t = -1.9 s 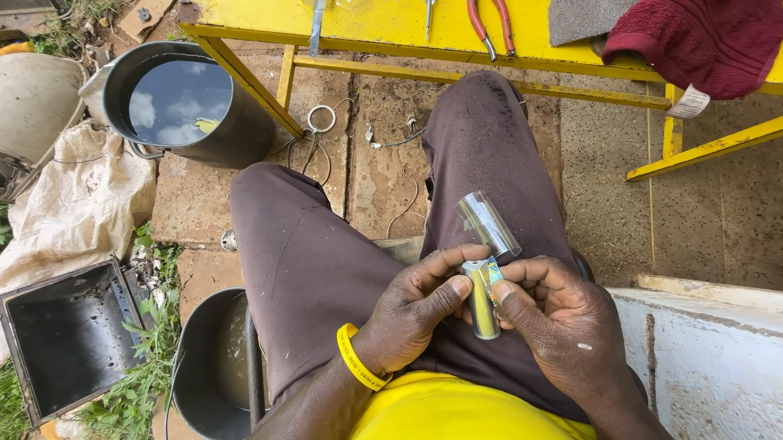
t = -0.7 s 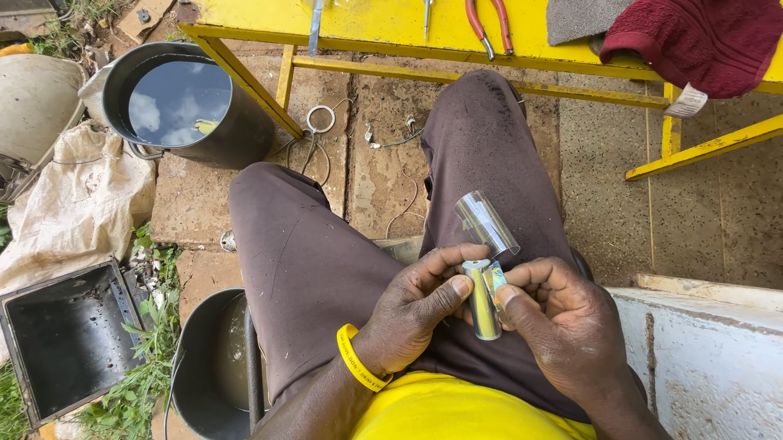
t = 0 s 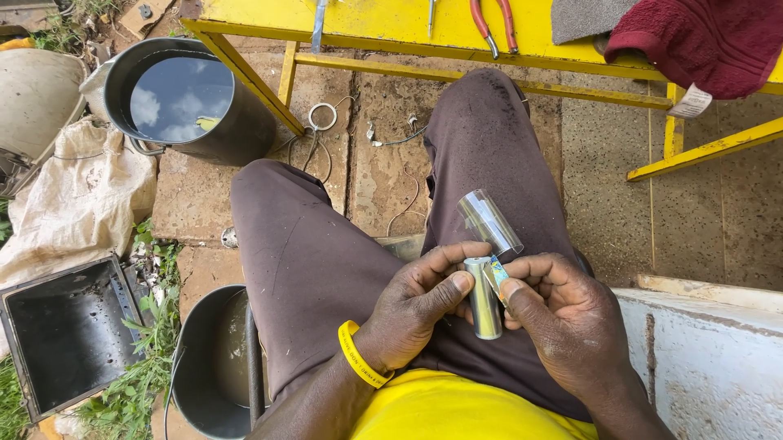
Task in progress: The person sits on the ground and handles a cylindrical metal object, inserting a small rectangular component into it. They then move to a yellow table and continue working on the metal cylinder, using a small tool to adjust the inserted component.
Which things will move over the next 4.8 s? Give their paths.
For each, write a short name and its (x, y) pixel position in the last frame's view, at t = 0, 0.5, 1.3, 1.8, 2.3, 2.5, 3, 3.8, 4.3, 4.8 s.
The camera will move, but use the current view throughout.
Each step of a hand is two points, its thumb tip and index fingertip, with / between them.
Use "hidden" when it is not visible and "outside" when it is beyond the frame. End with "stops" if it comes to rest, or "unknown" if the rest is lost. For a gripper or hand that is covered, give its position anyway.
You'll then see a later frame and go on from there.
shiny silver cylinder: (483, 298) (484, 294) (479, 284) (477, 282) (478, 281) (477, 280) (492, 277) (497, 273) stops
small blade with blue label: (497, 276) (499, 277) (506, 300) (503, 298) (503, 296) (501, 295) (514, 296) (519, 297) stops
left hand: (465, 279)/(486, 249) (465, 277)/(481, 248) (458, 274)/(470, 238) (457, 273)/(469, 238) (456, 272)/(468, 236) (457, 271)/(469, 236) (473, 270)/(483, 236) (485, 291)/(486, 272) stops
right hand: (510, 300)/(505, 280) (512, 302)/(508, 285) (518, 323)/(515, 313) (514, 324)/(513, 310) (515, 321)/(512, 306) (514, 320)/(509, 306) (527, 318)/(524, 306) stops

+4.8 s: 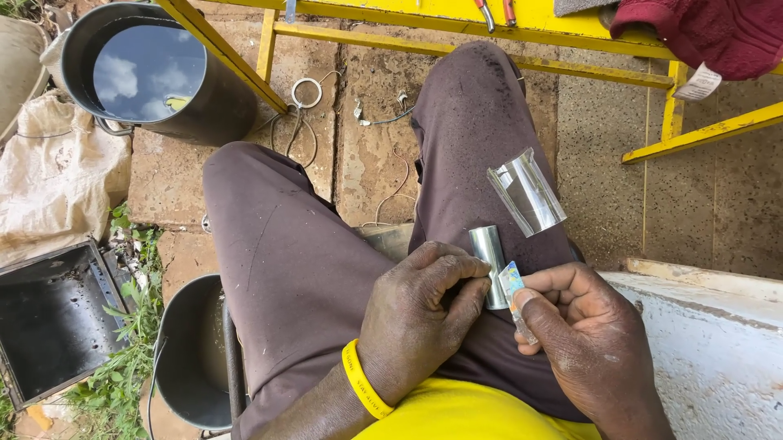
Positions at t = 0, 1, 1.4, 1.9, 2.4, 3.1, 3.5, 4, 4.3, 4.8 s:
shiny silver cylinder: (491, 266) (493, 262) (492, 254) (488, 261) (487, 258) (490, 276) (502, 284) (503, 287) (507, 283) (503, 289)
small blade with blue label: (515, 292) (508, 289) (508, 287) (512, 288) (505, 287) (534, 292) (538, 299) (539, 293) stops
left hand: (483, 288)/(480, 270) (488, 282)/(481, 274) (495, 283)/(482, 270) (487, 283)/(475, 285) (475, 276)/(470, 275) (467, 286)/(466, 283) (483, 306)/(474, 303) (470, 294)/(490, 267) (493, 302)/(491, 277) (481, 290)/(479, 292)
right hand: (523, 308)/(524, 296) (514, 306)/(514, 296) (514, 305)/(514, 292) (519, 304)/(520, 292) (513, 308)/(511, 294) (548, 313)/(530, 269) (505, 325)/(483, 291) (506, 313)/(488, 287) (516, 307)/(492, 279) (509, 311)/(485, 284)

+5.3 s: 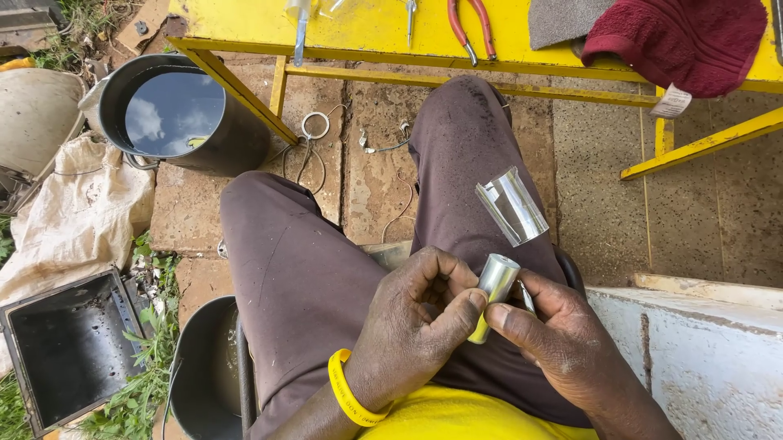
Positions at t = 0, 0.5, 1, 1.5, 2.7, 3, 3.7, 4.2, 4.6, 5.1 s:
shiny silver cylinder: (493, 295) (493, 297) (487, 306) (483, 302) (476, 297) (477, 293) (478, 292) (479, 292) (477, 299) (472, 296)
small blade with blue label: (526, 297) (533, 304) (531, 304) (528, 302) (505, 303) (502, 306) (501, 303) (504, 302) (503, 301) (497, 298)
left hand: (479, 302)/(472, 294) (502, 338)/(473, 301) (472, 309)/(473, 298) (461, 298)/(459, 296) (471, 298)/(466, 276) (473, 303)/(468, 277) (475, 302)/(473, 274) (474, 303)/(481, 273) stops
right hand: (503, 316)/(480, 298) (504, 327)/(482, 303) (491, 332)/(486, 314) (490, 329)/(482, 316) (509, 304)/(507, 288) (507, 304)/(507, 294) (505, 300)/(503, 290) (510, 300)/(508, 288) (508, 299)/(506, 283) (505, 297)/(500, 278)

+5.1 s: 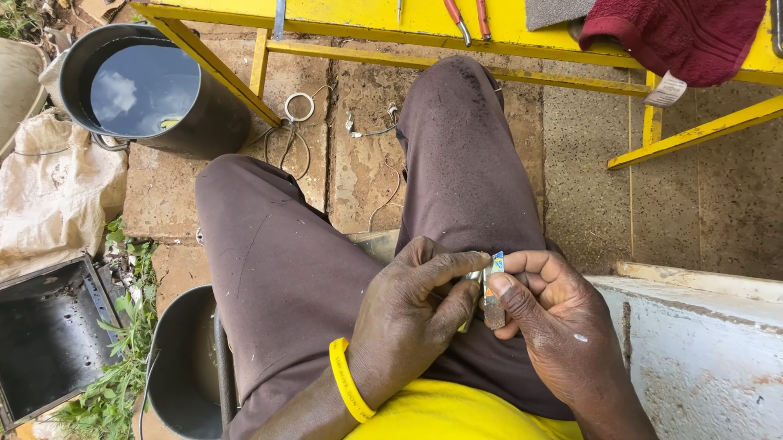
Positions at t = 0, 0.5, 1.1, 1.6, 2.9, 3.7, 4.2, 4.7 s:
small blade with blue label: (494, 290) (510, 291) (498, 295) (499, 292) (496, 286) (543, 281) (534, 289) (533, 286)
left hand: (473, 295)/(484, 264) (470, 291)/(468, 260) (477, 298)/(471, 269) (476, 297)/(480, 266) (485, 271)/(474, 273) (473, 277)/(467, 268) (473, 285)/(466, 285) (469, 284)/(465, 288)
right hand: (502, 289)/(497, 269) (517, 288)/(523, 271) (503, 296)/(503, 278) (501, 295)/(502, 273) (497, 295)/(499, 263) (501, 304)/(498, 252) (488, 321)/(484, 280) (488, 316)/(483, 278)

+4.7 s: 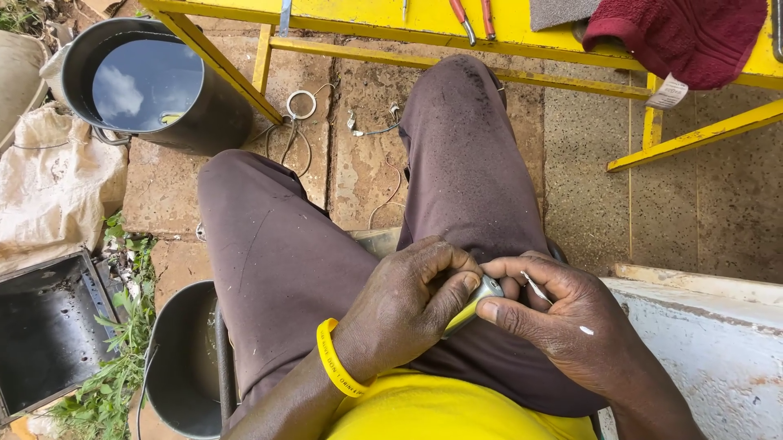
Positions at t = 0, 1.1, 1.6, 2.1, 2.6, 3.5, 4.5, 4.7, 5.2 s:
shiny silver cylinder: (475, 302) (468, 304) (486, 289) (489, 291) (472, 307) (479, 296) (471, 305) stops
left hand: (472, 283)/(468, 286) (464, 283)/(473, 276) (473, 296)/(471, 290) (467, 292)/(465, 291) (471, 286)/(464, 294) (482, 303)/(474, 288) (470, 283)/(470, 284) stops

